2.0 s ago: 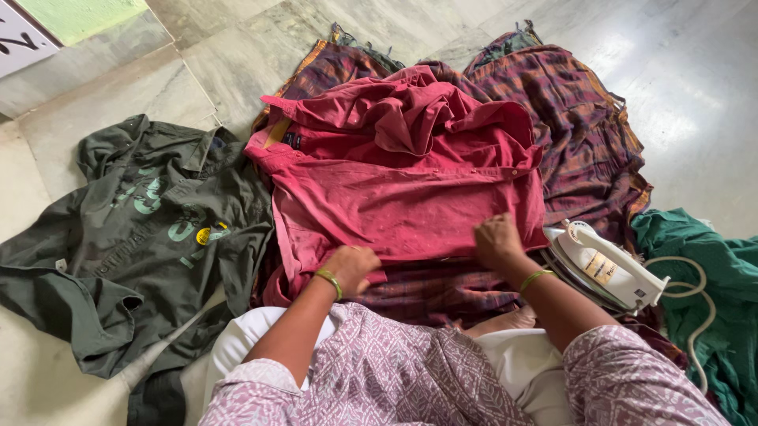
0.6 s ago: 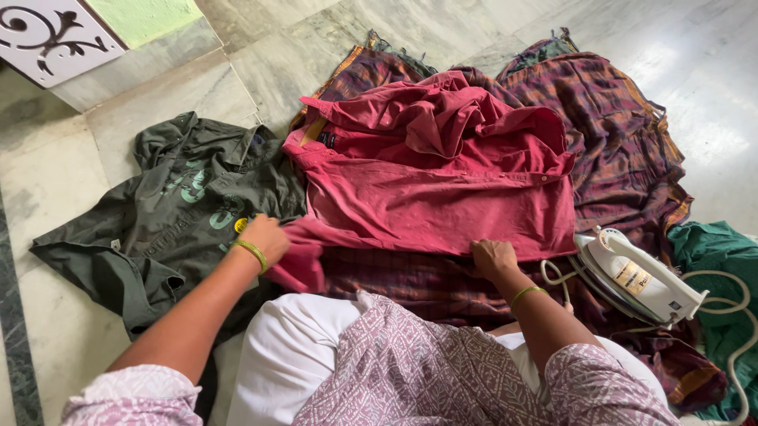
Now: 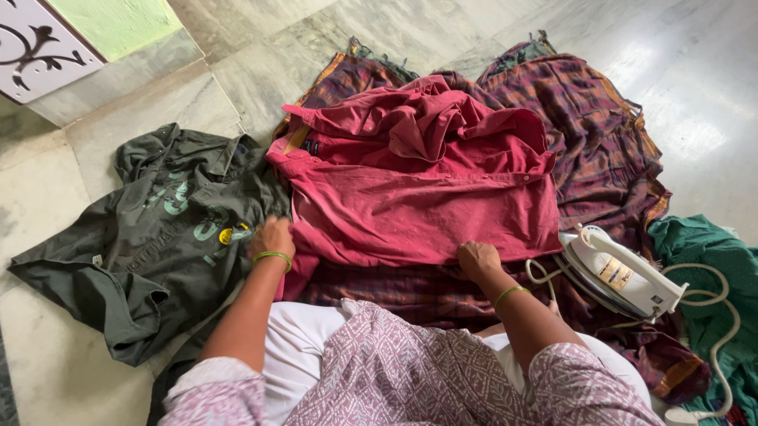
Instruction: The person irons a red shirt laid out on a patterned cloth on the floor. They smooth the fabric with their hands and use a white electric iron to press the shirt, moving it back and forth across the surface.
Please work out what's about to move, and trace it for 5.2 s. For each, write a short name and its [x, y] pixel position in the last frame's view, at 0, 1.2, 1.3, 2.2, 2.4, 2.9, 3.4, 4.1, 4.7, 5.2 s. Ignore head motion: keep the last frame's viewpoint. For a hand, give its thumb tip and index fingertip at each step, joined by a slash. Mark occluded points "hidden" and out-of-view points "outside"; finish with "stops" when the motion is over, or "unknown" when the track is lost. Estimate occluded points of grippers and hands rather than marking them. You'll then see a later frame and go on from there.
red shirt: [415, 180] [418, 183] [417, 183] [410, 190] [405, 187] [400, 188] [403, 186] [400, 185] stops
left hand: [290, 229]/[289, 223] [370, 258]/[359, 230] [370, 273]/[360, 240] [305, 224]/[291, 222] [258, 218]/[265, 230] [270, 206]/[264, 214] [331, 184]/[327, 166] [330, 178]/[326, 173] [341, 174]/[335, 170] [343, 172]/[338, 163]
right hand: [461, 264]/[468, 258] [447, 273]/[471, 264] [447, 272]/[470, 265] [519, 231]/[522, 227] [525, 230]/[525, 229] [529, 230]/[534, 229] [522, 197]/[525, 184] [533, 175]/[536, 167] [531, 167]/[540, 160] [533, 170]/[537, 161]

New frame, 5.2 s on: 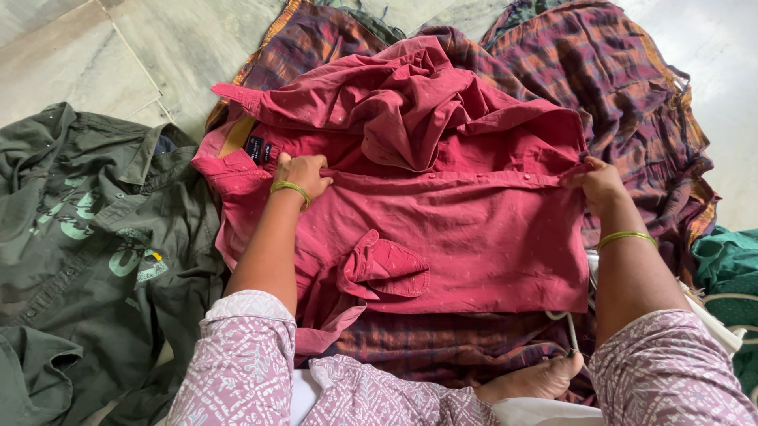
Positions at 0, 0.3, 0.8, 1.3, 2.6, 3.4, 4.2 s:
red shirt: [400, 187] [401, 188] [401, 189] [402, 189] [411, 197] [420, 215] [418, 219]
white electric iron: [708, 324] [708, 324] [708, 324] [708, 324] [708, 324] [708, 324] [598, 278]
left hand: [333, 181]/[325, 167] [332, 171]/[317, 177] [312, 154]/[309, 145] [321, 170]/[315, 168] [400, 274]/[404, 263] [395, 311]/[401, 278] [346, 281]/[309, 236]
right hand: [565, 173]/[569, 159] [569, 172]/[592, 156] [582, 175]/[588, 168] [569, 163]/[581, 166] [453, 259]/[468, 216] [628, 227]/[644, 227] [569, 244]/[595, 240]

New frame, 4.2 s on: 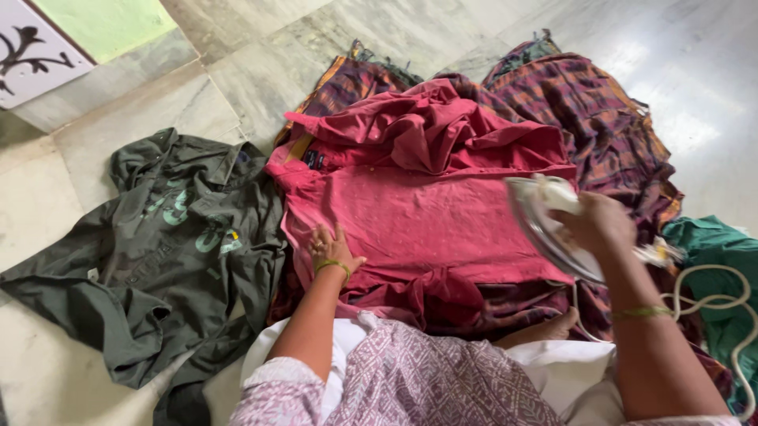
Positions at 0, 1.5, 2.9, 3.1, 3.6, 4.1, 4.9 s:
red shirt: [426, 193] [401, 187] stops
white electric iron: [568, 227] [361, 244] [338, 245] [336, 242] [340, 243] [336, 235] [346, 233]
left hand: [364, 260]/[334, 220] [337, 289]/[306, 245] [336, 292]/[310, 247] [335, 293]/[311, 250] [338, 268]/[307, 231] [338, 279]/[299, 234] [343, 280]/[300, 230]
right hand: [549, 214]/[571, 213] [353, 237]/[373, 225] [332, 242]/[353, 229] [327, 241]/[349, 227] [328, 238]/[350, 227] [329, 230]/[351, 222] [353, 230]/[364, 215]

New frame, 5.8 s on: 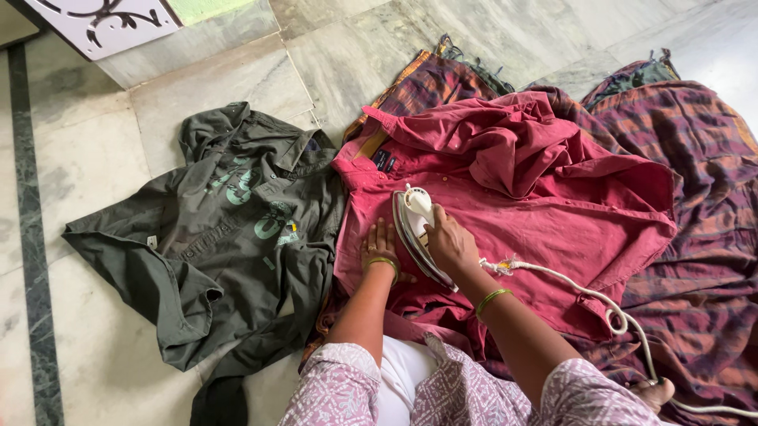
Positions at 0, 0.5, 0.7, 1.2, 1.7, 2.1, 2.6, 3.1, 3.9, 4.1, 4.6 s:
white electric iron: [424, 235] [431, 239] [429, 239] [442, 231] [447, 232] [456, 240] [463, 244] [475, 241] [475, 242] [480, 245] [490, 240]
right hand: [427, 223]/[438, 206] [433, 230]/[445, 223] [432, 230]/[444, 222] [445, 221]/[457, 212] [449, 220]/[462, 215] [458, 228]/[473, 221] [468, 234]/[482, 225] [479, 232]/[494, 226] [483, 230]/[497, 227] [487, 236]/[500, 230] [497, 231]/[512, 224]

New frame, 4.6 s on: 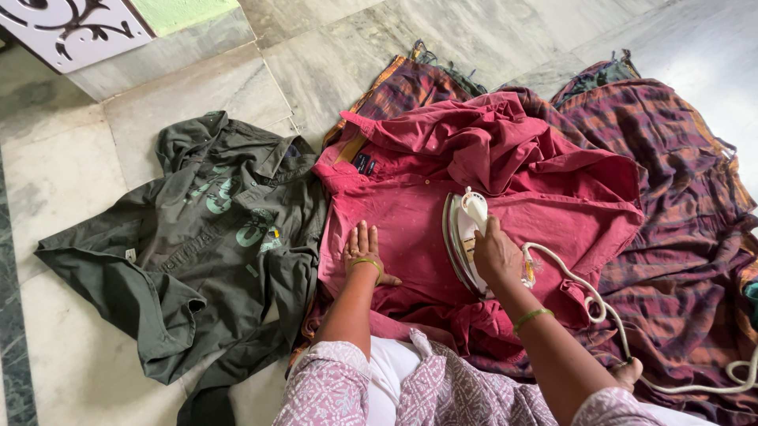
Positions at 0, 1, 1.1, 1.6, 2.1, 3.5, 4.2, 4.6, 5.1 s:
white electric iron: [471, 240] [485, 241] [483, 246] [494, 252] [510, 254] [538, 261] [559, 257] [565, 261] [577, 251]
left hand: [399, 285]/[370, 224] [399, 284]/[370, 225] [399, 283]/[370, 224] [430, 300]/[413, 242] stops
right hand: [477, 230]/[491, 223] [491, 230]/[506, 224] [491, 240]/[503, 230] [502, 250]/[514, 235] [518, 249]/[531, 234] [546, 256]/[561, 242] [567, 248]/[583, 242] [573, 254]/[588, 248] [589, 244]/[603, 237]

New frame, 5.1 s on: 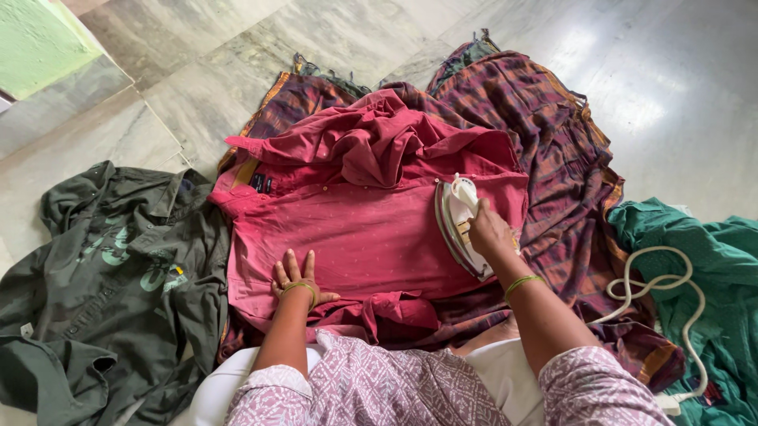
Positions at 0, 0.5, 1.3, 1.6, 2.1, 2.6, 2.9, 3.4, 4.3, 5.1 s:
white electric iron: [463, 226] [473, 228] [475, 226] [479, 231] [479, 229] [484, 222] [489, 227] [498, 228] [508, 227] [509, 228]
right hand: [470, 218]/[482, 210] [476, 221]/[491, 208] [481, 221]/[493, 213] [482, 226]/[495, 214] [485, 225]/[493, 216] [492, 220]/[500, 209] [496, 224]/[504, 211] [504, 226]/[512, 212] [517, 218]/[524, 205] [511, 221]/[527, 215]

